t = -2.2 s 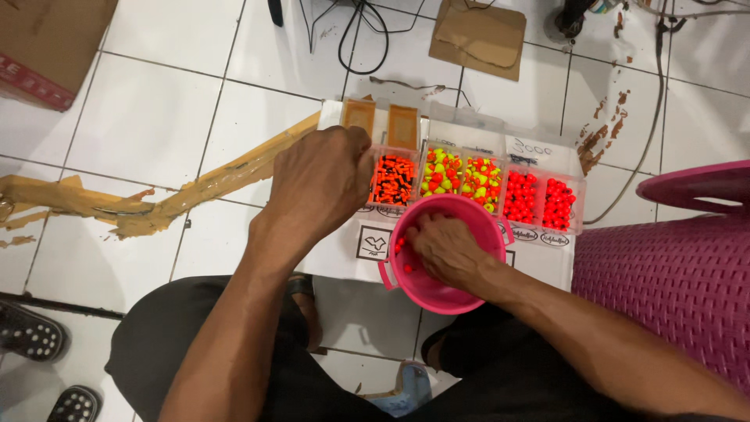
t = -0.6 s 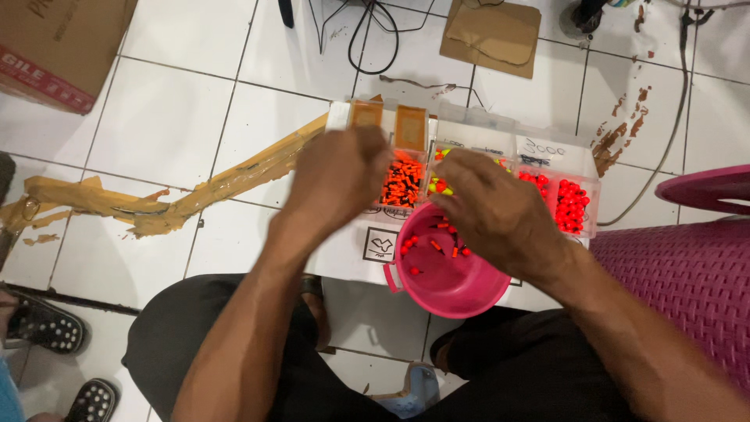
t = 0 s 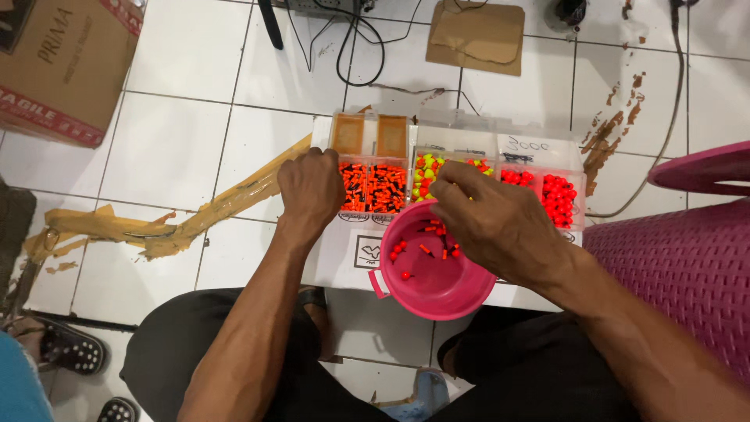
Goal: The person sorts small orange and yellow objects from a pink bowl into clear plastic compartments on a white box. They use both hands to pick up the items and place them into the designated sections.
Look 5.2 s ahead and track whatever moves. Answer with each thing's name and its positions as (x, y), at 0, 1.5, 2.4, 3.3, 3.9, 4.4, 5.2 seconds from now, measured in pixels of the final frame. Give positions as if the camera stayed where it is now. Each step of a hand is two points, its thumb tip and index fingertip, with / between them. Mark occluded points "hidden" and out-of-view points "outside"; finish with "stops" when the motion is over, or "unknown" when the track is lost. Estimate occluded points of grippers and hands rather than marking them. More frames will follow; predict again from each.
left hand: (326, 178)/(328, 175) (399, 224)/(395, 220) (383, 229)/(391, 216) (404, 243)/(394, 213) (390, 231)/(396, 214) (387, 227)/(395, 213) (399, 260)/(402, 254)
right hand: (441, 201)/(437, 194) (439, 259)/(421, 237) (444, 265)/(439, 244) (423, 259)/(422, 258) (450, 252)/(437, 243) (452, 263)/(443, 257) (446, 221)/(443, 218)

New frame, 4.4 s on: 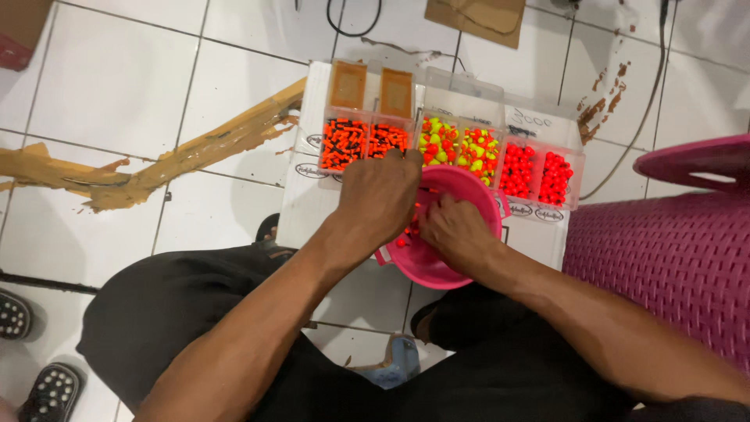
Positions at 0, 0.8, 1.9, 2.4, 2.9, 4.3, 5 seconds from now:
orange and black fishing float: hidden hidden hidden hidden hidden (442, 211) (349, 139)
left hand: (395, 190)/(405, 175) (405, 225)/(408, 219) (401, 238)/(401, 234) (398, 213)/(399, 215) (395, 219)/(397, 216) (423, 231)/(426, 226) (468, 294)/(471, 291)
right hand: (445, 233)/(436, 226) (472, 186)/(467, 184) (352, 127)/(359, 119) (443, 210)/(441, 201) (414, 212)/(413, 211) (443, 213)/(441, 211) (363, 139)/(372, 155)

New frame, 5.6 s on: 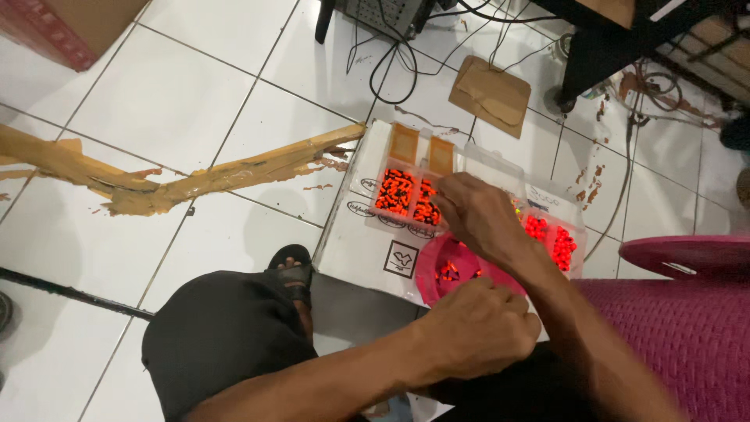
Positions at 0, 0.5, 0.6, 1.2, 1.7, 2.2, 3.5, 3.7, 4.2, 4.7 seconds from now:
orange and black fishing float: hidden hidden hidden hidden (455, 214) (398, 175) hidden hidden hidden hidden
left hand: (512, 328)/(509, 329) (437, 247)/(441, 243) (435, 255)/(434, 250) (432, 302)/(433, 286) (448, 308)/(456, 297) (446, 310)/(453, 302) (425, 268)/(423, 264) (426, 271)/(423, 266) (424, 275)/(425, 266) (412, 277)/(419, 272)
right hand: (437, 196)/(446, 204) (482, 270)/(478, 266) (473, 269)/(468, 262) (453, 269)/(452, 261) (460, 221)/(454, 220) (417, 184)/(419, 192) (475, 271)/(465, 271) (461, 274)/(452, 275) (449, 270)/(447, 270) (595, 217)/(589, 221)

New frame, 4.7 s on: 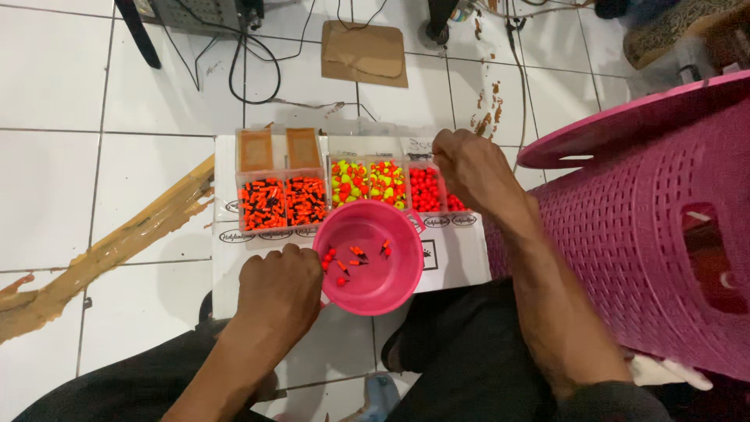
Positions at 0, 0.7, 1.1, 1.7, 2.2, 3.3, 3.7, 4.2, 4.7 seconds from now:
left hand: (297, 286)/(302, 278) (302, 290)/(305, 277) (302, 289)/(307, 277) (306, 286)/(301, 272) (304, 286)/(301, 273) (326, 258)/(320, 253) (313, 263)/(308, 253) stops
right hand: (444, 155)/(443, 160) (438, 169)/(434, 170) (438, 160)/(440, 161) (370, 263)/(356, 254) (374, 256)/(375, 257) (356, 262)/(367, 249) (366, 284)/(360, 281) (397, 226)/(395, 228) (458, 180)/(451, 178)

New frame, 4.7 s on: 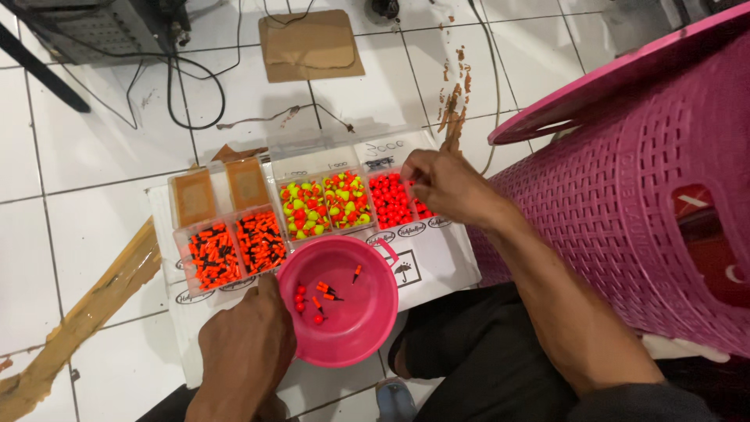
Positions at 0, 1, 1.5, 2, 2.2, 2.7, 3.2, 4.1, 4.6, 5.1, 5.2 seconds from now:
round red fishing float: (300, 307) (300, 307) (300, 307) (300, 307) (300, 307) hidden hidden (406, 173) hidden hidden hidden
right hand: (418, 189)/(409, 189) (435, 164)/(419, 167) (410, 172)/(398, 174) (413, 166)/(403, 173) (427, 188)/(421, 205) (378, 212)/(358, 208) (320, 304)/(312, 288) (410, 178)/(391, 165) (443, 178)/(435, 192) (444, 181)/(433, 191) (440, 175)/(430, 192)

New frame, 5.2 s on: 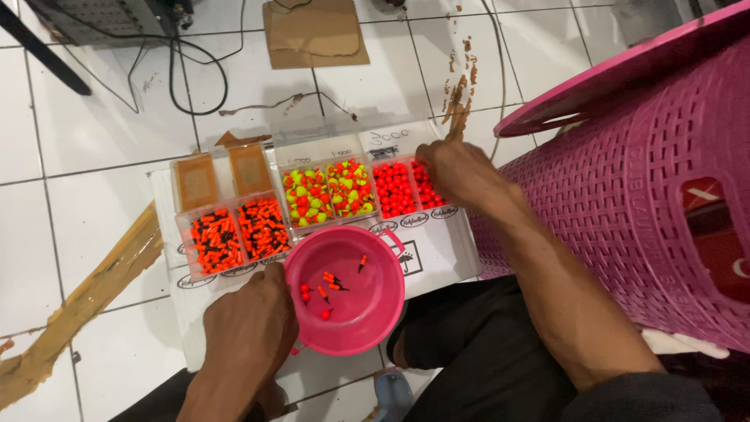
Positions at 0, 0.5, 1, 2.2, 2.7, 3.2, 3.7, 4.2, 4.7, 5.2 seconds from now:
left hand: (279, 301)/(274, 294) (271, 303)/(275, 287) (276, 297)/(273, 292) (289, 284)/(277, 285) (283, 291)/(270, 295) (280, 297)/(273, 294) (271, 308)/(270, 291) (276, 307)/(279, 290) (286, 300)/(288, 288) (285, 300)/(285, 292)
right hand: (444, 165)/(433, 182) (326, 286)/(314, 281) (313, 298)/(310, 296) (451, 169)/(444, 184) (418, 188)/(423, 194) (426, 185)/(430, 198) (358, 243)/(355, 245) (356, 277)/(355, 275) (348, 281)/(350, 274) (356, 276)/(366, 274)

